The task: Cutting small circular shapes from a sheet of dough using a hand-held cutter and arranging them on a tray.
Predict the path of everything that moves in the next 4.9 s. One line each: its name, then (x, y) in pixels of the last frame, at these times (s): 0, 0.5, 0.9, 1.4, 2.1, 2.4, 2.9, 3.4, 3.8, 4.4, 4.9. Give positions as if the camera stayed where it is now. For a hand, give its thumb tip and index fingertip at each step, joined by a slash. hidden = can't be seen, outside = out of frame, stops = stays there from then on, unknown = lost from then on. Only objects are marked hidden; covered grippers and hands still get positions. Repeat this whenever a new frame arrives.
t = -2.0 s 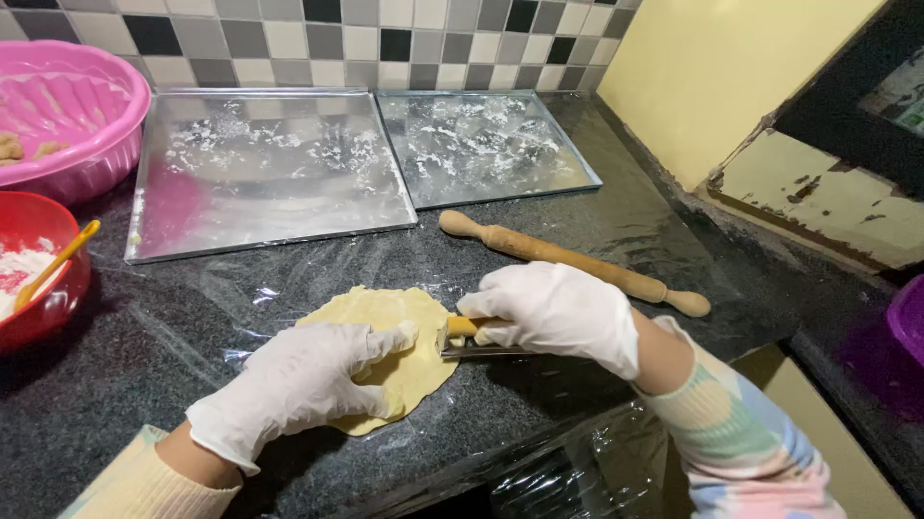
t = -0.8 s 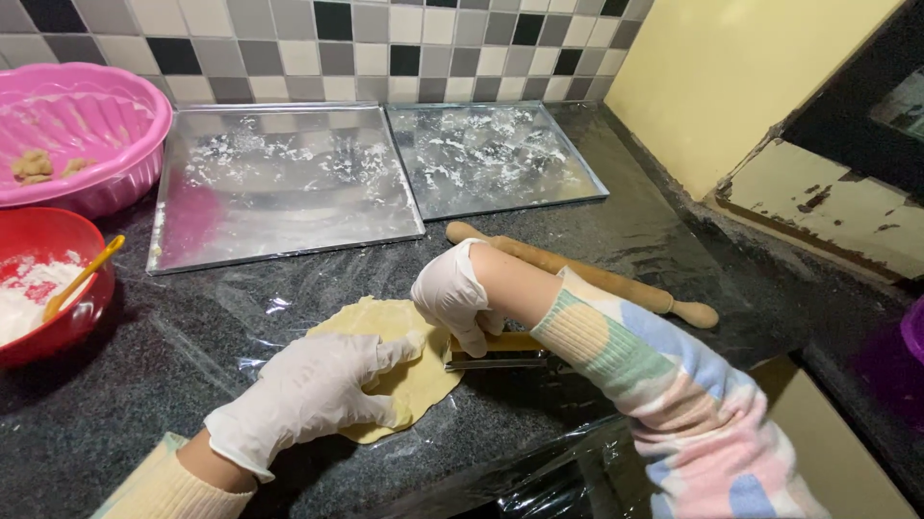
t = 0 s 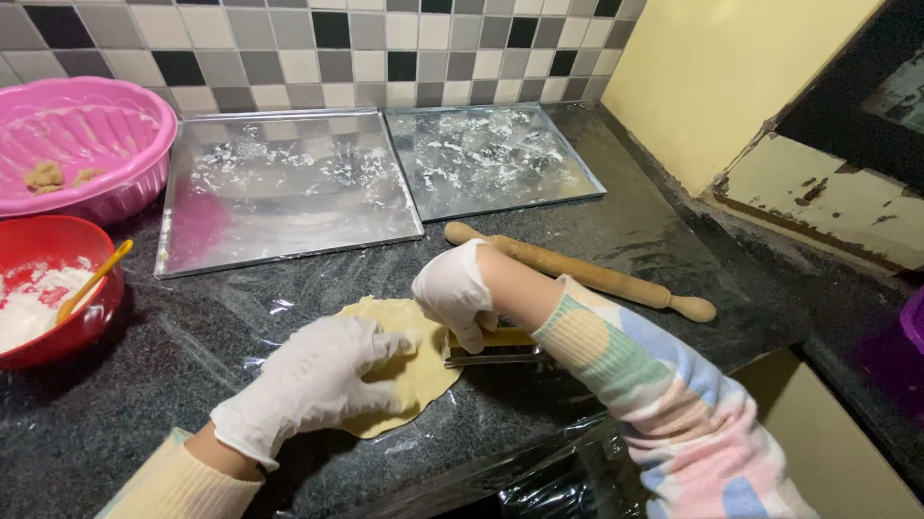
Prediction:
metal cutter with yellow handle: (497, 346) (495, 340) (513, 290) (535, 284) stops
rolled dough sheet: (387, 365) (387, 365) (387, 365) (387, 365) (393, 372) (393, 377) (388, 376) (368, 379) (379, 380) stops
left hand: (406, 409)/(383, 376) (402, 418)/(410, 332) (395, 419)/(402, 319) (393, 418)/(400, 313) (397, 415)/(406, 311) (414, 390)/(434, 306) (405, 388)/(420, 302) (397, 355)/(400, 271) (412, 344)/(419, 306) (453, 355)/(449, 340) (444, 351)/(436, 350)
right hand: (494, 358)/(477, 342) (482, 339)/(461, 330) (499, 280)/(489, 279) (467, 341)/(463, 324) (447, 362)/(437, 318) (436, 361)/(424, 317) (429, 349)/(413, 310) (425, 332)/(399, 312) (444, 342)/(430, 322) (447, 343)/(421, 314) (449, 343)/(441, 332)

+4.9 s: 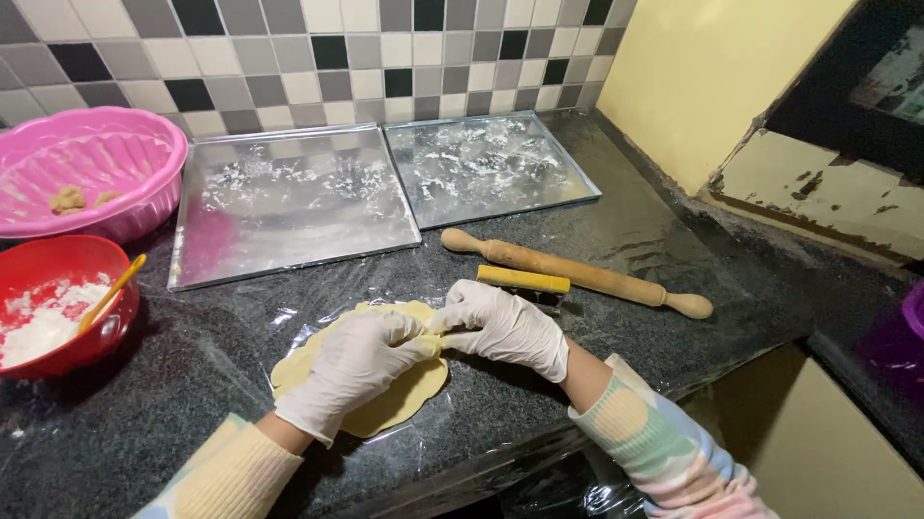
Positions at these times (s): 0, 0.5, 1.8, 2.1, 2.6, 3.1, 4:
small dough circle: hidden hidden hidden hidden (421, 321) (366, 224) (390, 233)
left hand: (432, 351)/(426, 351) (433, 347)/(424, 348) (429, 348)/(417, 355) (425, 346)/(416, 349) (424, 332)/(412, 342) (374, 229)/(363, 236) (358, 319)/(361, 304)
right hand: (437, 343)/(429, 333) (438, 351)/(435, 335) (437, 344)/(447, 344) (440, 342)/(443, 339) (435, 336)/(426, 333) (437, 310)/(432, 314) (435, 308)/(429, 312)

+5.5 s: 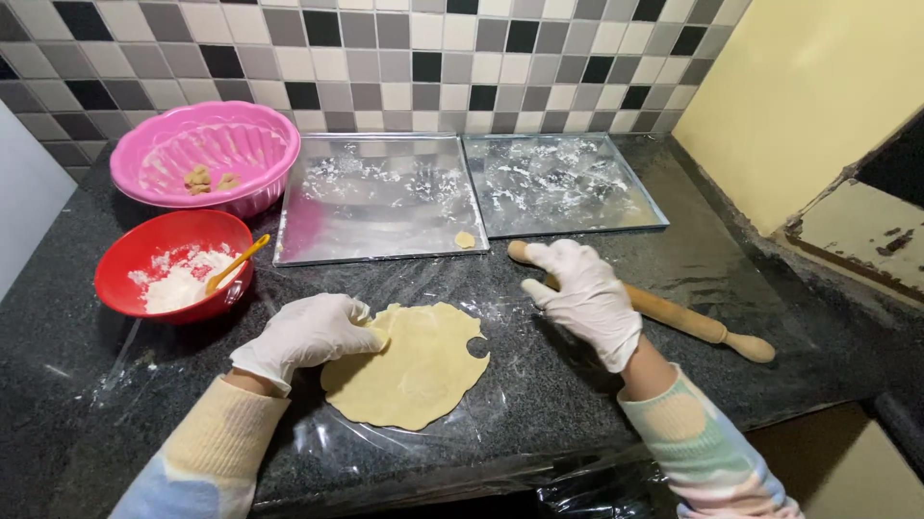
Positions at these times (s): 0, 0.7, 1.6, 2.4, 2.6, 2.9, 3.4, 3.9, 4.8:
metal cutter with yellow handle: hidden (491, 297) (488, 315) (483, 317) (482, 316) (484, 317) (485, 323) (482, 325) (525, 273)
left hand: (382, 346)/(373, 344) (410, 378)/(436, 311) (409, 378)/(433, 307) (409, 379)/(434, 305) (410, 380)/(434, 306) (408, 380)/(434, 305) (409, 382)/(435, 307) (412, 381)/(439, 306) (422, 358)/(427, 310)
right hand: (526, 282)/(522, 254) (470, 282)/(447, 267) (485, 321)/(462, 305) (477, 314)/(461, 303) (477, 310)/(462, 299) (477, 313)/(463, 304) (468, 323)/(469, 310) (467, 325)/(468, 307) (462, 278)/(465, 293)

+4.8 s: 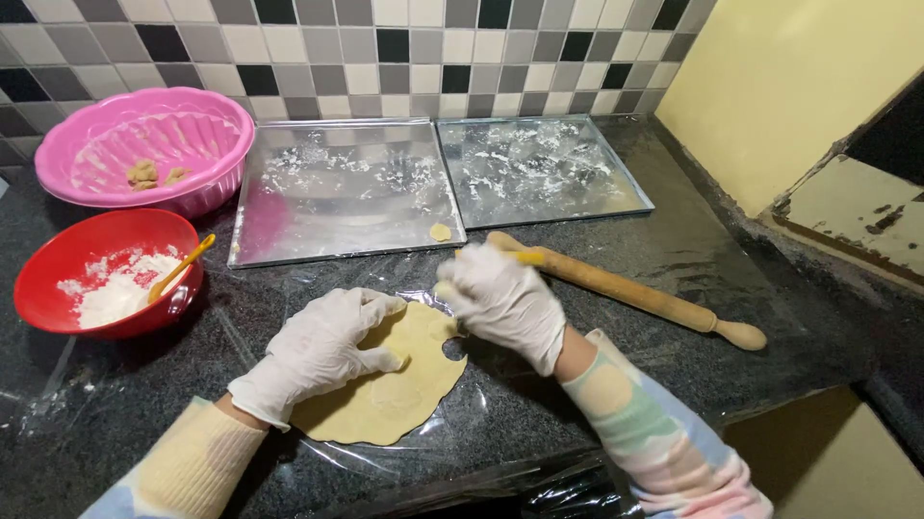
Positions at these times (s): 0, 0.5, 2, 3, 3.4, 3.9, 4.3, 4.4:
rolled dough sheet: (385, 375) (385, 375) (373, 395) stops
left hand: (396, 363)/(400, 310) (398, 364)/(400, 309) (401, 323)/(401, 311) (404, 327)/(403, 315) (410, 319)/(409, 310) (403, 321)/(401, 309) (400, 316)/(400, 312) (395, 303)/(398, 310)
right hand: (436, 275)/(440, 291) (421, 336)/(433, 337) (405, 326)/(409, 323) (405, 320)/(406, 322) (393, 325)/(398, 296) (406, 309)/(403, 297) (404, 319)/(402, 313) (408, 318)/(407, 312)

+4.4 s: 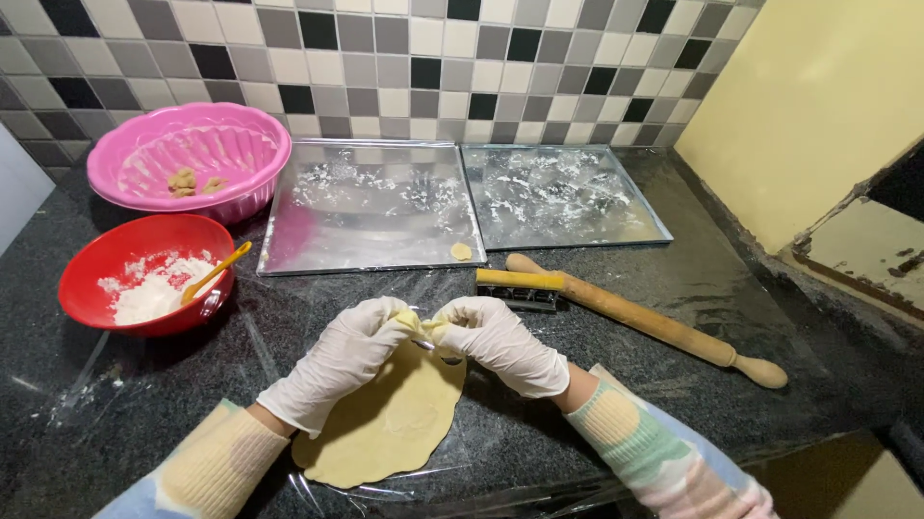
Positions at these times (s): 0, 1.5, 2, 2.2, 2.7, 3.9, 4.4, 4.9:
small dough circle: (435, 329) (441, 343) (441, 342) (439, 342) (458, 302) (426, 253) stops
small dough scrap: (406, 320) (410, 324) (374, 279) (291, 178) (340, 312) (327, 328) (320, 335) (320, 335)
left hand: (416, 320)/(418, 327) (419, 328)/(422, 330) (385, 276)/(371, 280) (288, 179)/(270, 186) (345, 325)/(331, 312) (322, 335)/(329, 340) (330, 209)/(310, 211) (250, 67)/(254, 73)
right hand: (428, 335)/(427, 329) (435, 347)/(432, 348) (434, 347)/(431, 347) (438, 347)/(433, 344) (459, 308)/(445, 291) (421, 253)/(427, 245) (560, 114)/(558, 110) (454, 179)/(445, 163)

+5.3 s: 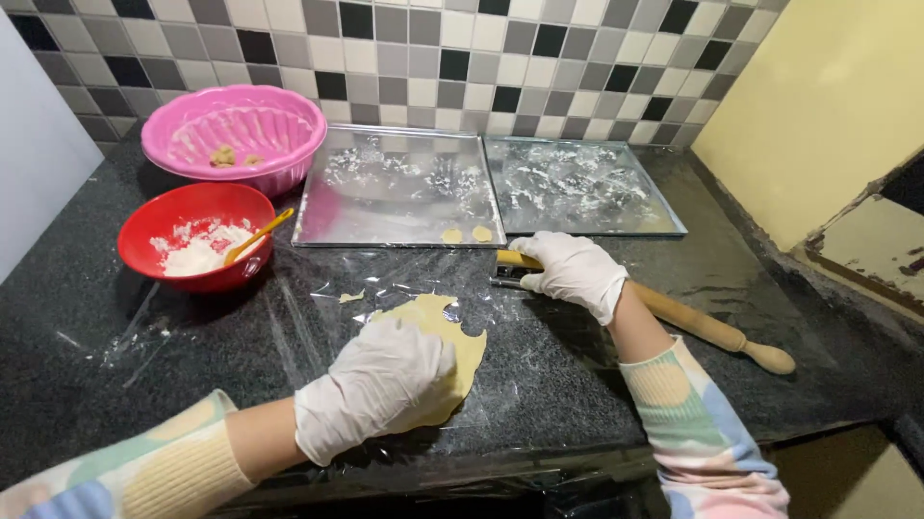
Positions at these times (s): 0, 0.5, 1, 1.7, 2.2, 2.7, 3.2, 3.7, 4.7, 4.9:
metal cutter with yellow handle: (525, 268) (519, 263) (465, 289) (459, 292) (454, 290) (461, 291) (457, 290) (456, 293) (459, 290) (484, 255)
left hand: (450, 362)/(437, 360) (417, 383)/(400, 358) (444, 428)/(434, 360) (382, 432)/(418, 302) (384, 439)/(396, 298) (385, 440)/(396, 298) (384, 440)/(398, 299) (385, 432)/(402, 296) (408, 414)/(401, 322) (411, 410)/(397, 326)
right hand: (522, 281)/(514, 247) (518, 270)/(504, 246) (463, 269)/(446, 263) (482, 286)/(448, 259) (471, 282)/(448, 267) (463, 292)/(453, 274) (471, 291)/(458, 276) (470, 287)/(453, 273) (456, 288)/(434, 284) (475, 260)/(455, 240)

